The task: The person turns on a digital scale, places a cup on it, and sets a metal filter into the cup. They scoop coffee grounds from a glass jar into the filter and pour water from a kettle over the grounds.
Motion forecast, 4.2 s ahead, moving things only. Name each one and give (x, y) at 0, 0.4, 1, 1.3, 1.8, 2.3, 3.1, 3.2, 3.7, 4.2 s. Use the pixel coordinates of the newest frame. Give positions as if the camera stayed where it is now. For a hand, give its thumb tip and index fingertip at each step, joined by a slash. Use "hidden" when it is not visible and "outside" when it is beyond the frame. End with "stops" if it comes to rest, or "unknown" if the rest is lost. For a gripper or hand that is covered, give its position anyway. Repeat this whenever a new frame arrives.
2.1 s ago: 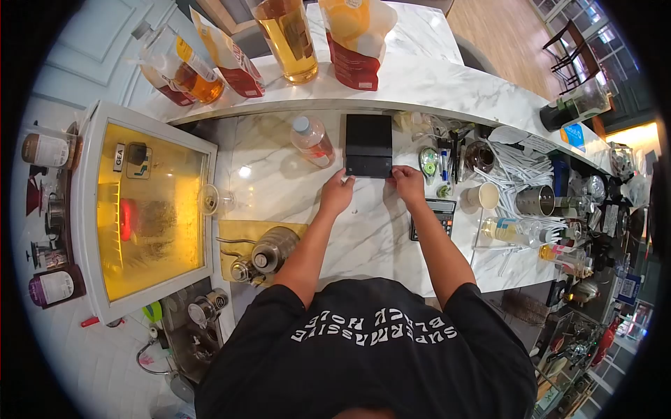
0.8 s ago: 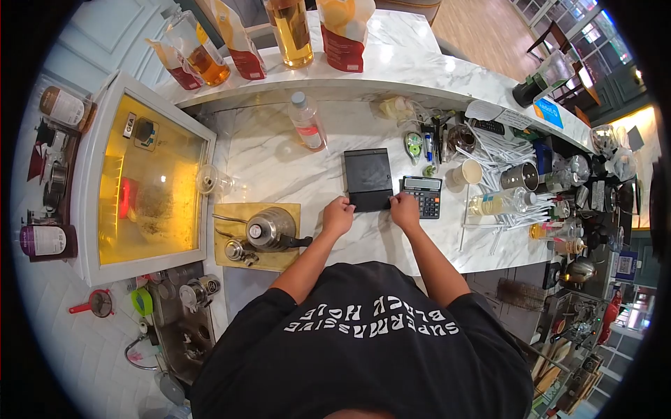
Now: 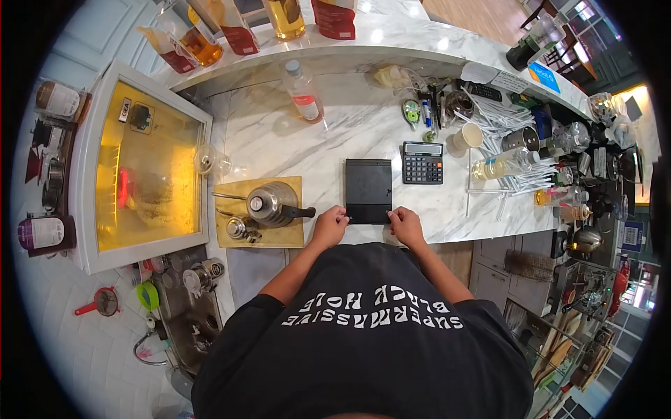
left hand: (347, 216)/(343, 209) (346, 221)/(343, 213) (352, 215)/(344, 216) (353, 215)/(344, 215) (354, 227)/(346, 224) (354, 226)/(343, 221) (305, 276)/(302, 266) (287, 281)/(285, 271) (243, 298)/(240, 288) (212, 327)/(210, 322)
right hand: (390, 210)/(391, 217) (390, 215)/(391, 221) (390, 210)/(390, 214) (393, 209)/(391, 211) (393, 206)/(392, 214) (396, 207)/(394, 214) (357, 240)/(356, 243) (336, 250)/(336, 253) (261, 273)/(265, 272) (212, 282)/(216, 280)

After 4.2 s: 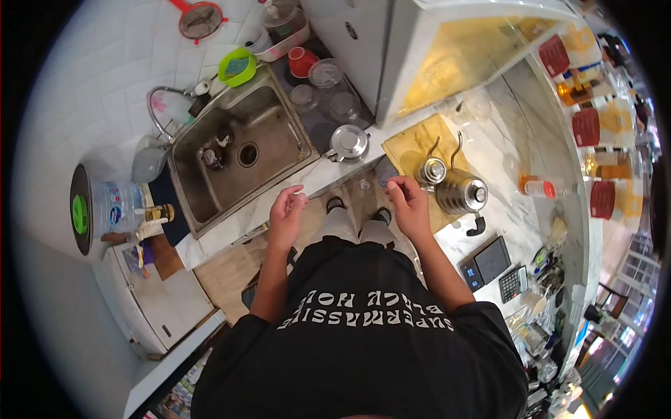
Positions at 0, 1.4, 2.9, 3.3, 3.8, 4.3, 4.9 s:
clear ribbed glass cup: (304, 98) (298, 102) (451, 276) (481, 301) (504, 298) (508, 287) (504, 269)
left hand: (303, 194)/(303, 185) (253, 165)/(256, 160) (444, 283)/(460, 248) (481, 299)/(490, 278) (508, 298)/(518, 275) (507, 286)/(520, 267) (506, 272)/(518, 257)
right hand: (389, 183)/(387, 183) (298, 108)/(292, 88) (455, 294)/(469, 280) (481, 315)/(490, 307) (500, 311)/(514, 299) (499, 302)/(518, 288) (496, 282)/(517, 272)

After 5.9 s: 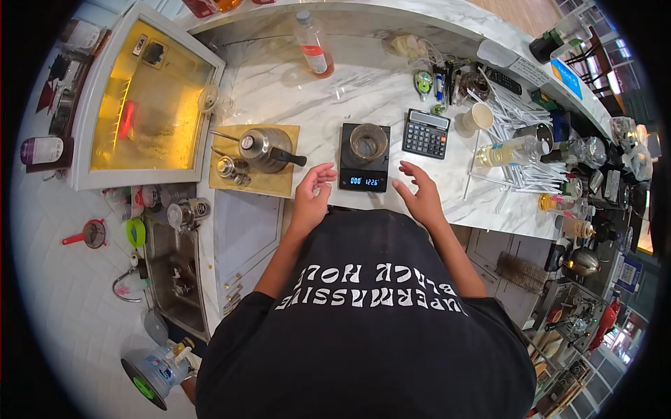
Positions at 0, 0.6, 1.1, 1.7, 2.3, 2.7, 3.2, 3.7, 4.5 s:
metal coffee filter: (181, 216) (181, 216) (181, 216) (181, 216) (179, 216) (179, 217) (179, 217) (202, 208) (360, 149)
round metal filter lid: (175, 216) (175, 216) (175, 216) (175, 216) (173, 217) (173, 217) (177, 208) (234, 195) (417, 175)
left hand: (328, 182)/(331, 163) (315, 217)/(315, 200) (233, 247)/(227, 233) (176, 252)/(173, 245) (179, 232)/(183, 227) (180, 230)/(184, 229) (171, 237)/(175, 237) (189, 233)/(193, 233) (341, 161)/(342, 167)
right hand: (395, 182)/(403, 160) (372, 212)/(375, 193) (269, 230)/(267, 209) (199, 233)/(196, 217) (168, 233)/(155, 214) (171, 233)/(155, 216) (170, 226)/(161, 203) (224, 217)/(219, 186) (412, 184)/(425, 158)

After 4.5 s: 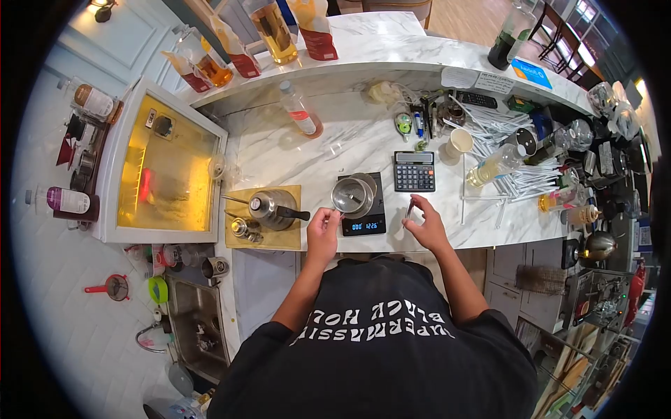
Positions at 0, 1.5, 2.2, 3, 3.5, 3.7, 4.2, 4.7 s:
round metal filter lid: (410, 211) (399, 210) stops
left hand: (336, 210)/(338, 215) (336, 203)/(327, 191) (326, 231)/(323, 224) (245, 252)/(244, 245) (257, 257)/(258, 249) (277, 255)/(277, 246) (362, 253)/(362, 245) (349, 238)/(341, 227)
right hand: (405, 220)/(413, 193) (400, 221)/(402, 197) (396, 202)/(401, 187) (270, 240)/(268, 226) (283, 259)/(286, 249) (318, 259)/(321, 250) (419, 239)/(423, 229) (420, 198)/(434, 181)

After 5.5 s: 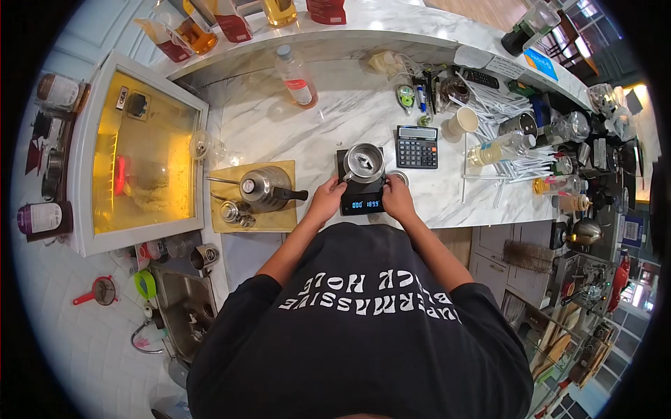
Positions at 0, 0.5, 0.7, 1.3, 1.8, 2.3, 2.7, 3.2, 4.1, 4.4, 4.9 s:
glass teapot with coffee grounds: (454, 92) (454, 92) (454, 92) (454, 92) (454, 92) (454, 92) (454, 92) (448, 90) (437, 98) (425, 136) (373, 181)
left hand: (345, 181)/(339, 173) (341, 185)/(338, 176) (335, 193)/(324, 178) (348, 181)/(346, 158) (404, 150)/(399, 135) (411, 137)/(409, 126) (403, 138)/(398, 128) (404, 145)/(401, 131) (391, 156)/(389, 140) (401, 163)/(392, 143) (372, 179)/(360, 148)
right hand: (386, 182)/(386, 173) (388, 189)/(387, 180) (400, 193)/(398, 181) (462, 118)/(465, 112) (450, 98)/(448, 91) (457, 101)/(461, 104) (461, 102)/(462, 104) (457, 100)/(460, 100) (451, 111)/(451, 122) (449, 158)/(445, 168) (411, 188)/(416, 177)

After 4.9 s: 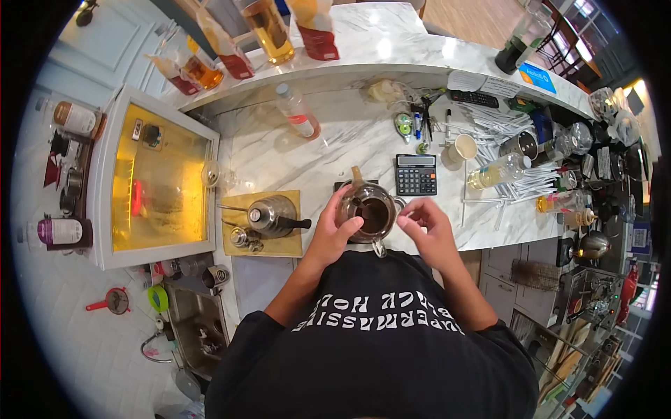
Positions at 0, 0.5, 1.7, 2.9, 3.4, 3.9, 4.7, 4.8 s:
glass teapot with coffee grounds: (366, 213) (340, 224) (328, 203) (309, 204) (315, 202) (311, 208) (307, 214) (307, 213)
left hand: (360, 213)/(352, 183) (322, 226)/(314, 189) (316, 225)/(316, 238) (304, 225)/(294, 237) (300, 229)/(291, 236) (297, 236)/(287, 242) (295, 243)/(284, 247) (296, 242)/(285, 246)
right hand: (398, 220)/(403, 209) (355, 218)/(363, 196) (345, 216)/(357, 186) (314, 234)/(309, 226) (319, 245)/(313, 236) (310, 253)/(308, 246) (321, 253)/(319, 246) (325, 250)/(323, 244)

